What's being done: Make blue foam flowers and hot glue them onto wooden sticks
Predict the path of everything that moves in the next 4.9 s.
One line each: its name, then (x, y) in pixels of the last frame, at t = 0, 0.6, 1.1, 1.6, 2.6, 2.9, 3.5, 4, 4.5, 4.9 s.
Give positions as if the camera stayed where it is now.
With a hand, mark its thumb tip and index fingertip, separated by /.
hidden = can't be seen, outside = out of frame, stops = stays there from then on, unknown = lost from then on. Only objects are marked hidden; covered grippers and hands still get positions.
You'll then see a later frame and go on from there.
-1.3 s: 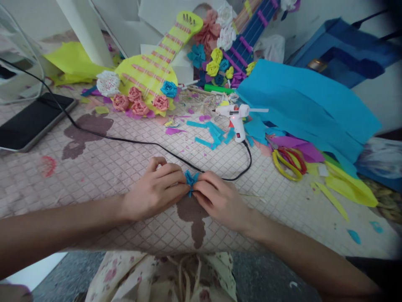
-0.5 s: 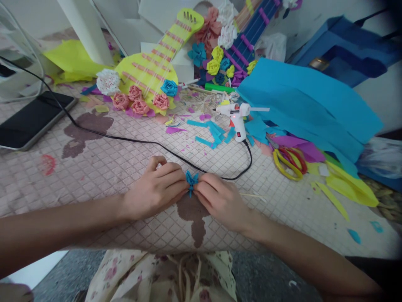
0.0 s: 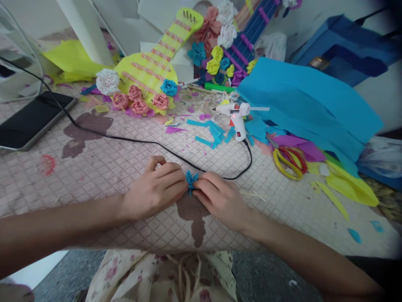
thin wooden stick: (244, 194) (203, 189) (208, 191) (260, 159) hidden hidden (274, 171) stops
white hot glue gun: (237, 114) (237, 114) (237, 114) (237, 114) (238, 111) (256, 126) (240, 177) (235, 180) (235, 181) (238, 182)
right hand: (204, 191)/(204, 194) (206, 191)/(206, 193) (216, 194)/(218, 198) (274, 167)/(265, 162) (238, 120)/(244, 126) (255, 142)/(253, 143) (243, 194)/(248, 189) (239, 197)/(247, 192) stops

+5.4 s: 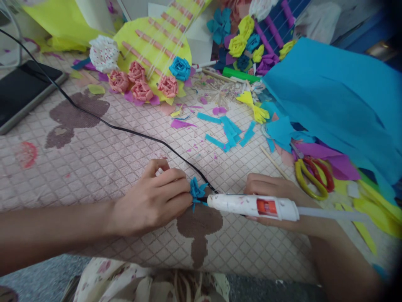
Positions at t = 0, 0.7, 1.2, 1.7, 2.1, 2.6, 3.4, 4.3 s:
white hot glue gun: (259, 207) (272, 151) (271, 137) (276, 140) stops
left hand: (197, 199)/(195, 203) (200, 195)/(195, 201) (199, 195)/(195, 202) (199, 196)/(195, 200) (198, 196)/(192, 200) (199, 197)/(194, 198) (196, 195)/(195, 194) (194, 192)/(197, 186)
right hand: (254, 219)/(263, 212) (269, 162)/(270, 160) (278, 152)/(280, 146) (245, 192)/(249, 194) (211, 197)/(215, 194) (210, 195)/(214, 192) (217, 192)/(213, 195) (210, 198)/(206, 204)

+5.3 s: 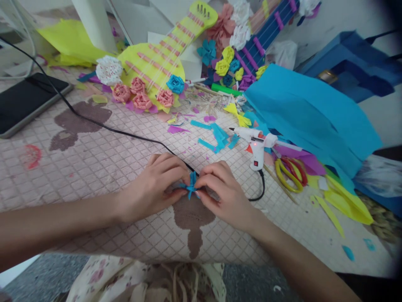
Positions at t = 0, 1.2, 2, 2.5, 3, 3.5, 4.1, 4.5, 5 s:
small blue foam flower: (191, 185) (195, 189) (196, 189) (195, 188) (193, 190) (190, 194) (192, 189) (190, 190) (181, 190)
left hand: (190, 189)/(195, 188) (197, 192)/(200, 188) (196, 191)/(200, 184) (194, 192)/(199, 182) (186, 185)/(192, 187) (187, 184)/(191, 187) (187, 184)/(192, 187) (185, 183)/(191, 186) (184, 182)/(186, 189)
right hand: (207, 191)/(204, 192) (212, 183)/(210, 185) (215, 180)/(212, 186) (236, 167)/(232, 171) (228, 184)/(223, 183) (210, 184)/(210, 190) (253, 157)/(255, 162) (287, 145)/(285, 152) (254, 153)/(254, 149)

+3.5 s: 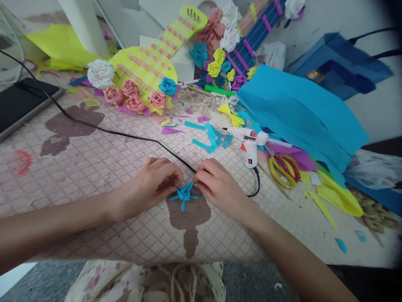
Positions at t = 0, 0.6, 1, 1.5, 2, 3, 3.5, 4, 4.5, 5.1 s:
small blue foam flower: (185, 195) (186, 189) (184, 190) (175, 191) stops
thin wooden stick: (274, 182) (274, 182) hidden hidden hidden hidden (254, 156) (251, 147) (243, 131) (245, 128)
white hot glue gun: (249, 140) (249, 140) (249, 140) (249, 140) (249, 140) (249, 140) (249, 140) (252, 137) (249, 127) (237, 114)
left hand: (181, 185)/(185, 188) (181, 184)/(186, 187) (180, 184)/(185, 187) (178, 183)/(181, 189) (175, 171)/(176, 173) (179, 182)/(173, 181) (180, 174)/(169, 173) (180, 172)/(181, 178) (176, 172)/(180, 176) (173, 177)/(173, 178)
right hand: (205, 183)/(204, 189) (243, 155)/(245, 160) (275, 143)/(273, 149) (246, 152)/(246, 147) (267, 153)/(262, 158) unknown

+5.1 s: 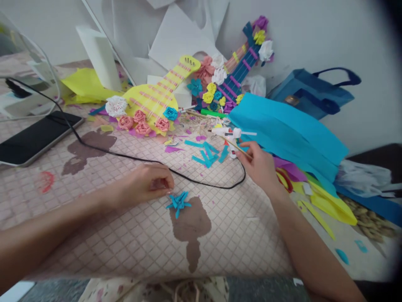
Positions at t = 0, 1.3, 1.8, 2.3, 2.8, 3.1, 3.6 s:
small blue foam flower: (178, 202) (178, 202) (180, 198) (179, 199) (180, 196) stops
thin wooden stick: (237, 147) (192, 196) (193, 202) (186, 203) (183, 207) (185, 206) (186, 200)
left hand: (177, 192)/(176, 193) (177, 180)/(182, 177) (176, 194)/(177, 197) (178, 195)/(175, 197) (178, 207)/(173, 207) (178, 197)/(175, 200) (174, 204)/(182, 198)
right hand: (244, 154)/(247, 149) (204, 203)/(206, 205) (203, 204)/(200, 203) (196, 211)/(198, 209) (199, 209)/(197, 211) (199, 207)/(199, 208) (197, 202)/(200, 203)

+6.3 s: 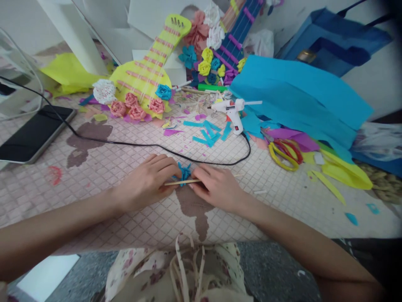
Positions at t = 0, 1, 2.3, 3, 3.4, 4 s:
thin wooden stick: (192, 181) (191, 180) (189, 181) (185, 183) stops
left hand: (181, 182)/(186, 182) (184, 184)/(188, 183) (185, 185)/(189, 185) (188, 187)/(186, 186) (188, 186)/(188, 180) (188, 191)/(189, 179)
right hand: (199, 184)/(202, 183) (200, 184)/(203, 182) (205, 180)/(203, 181) (194, 188)/(193, 183) stops

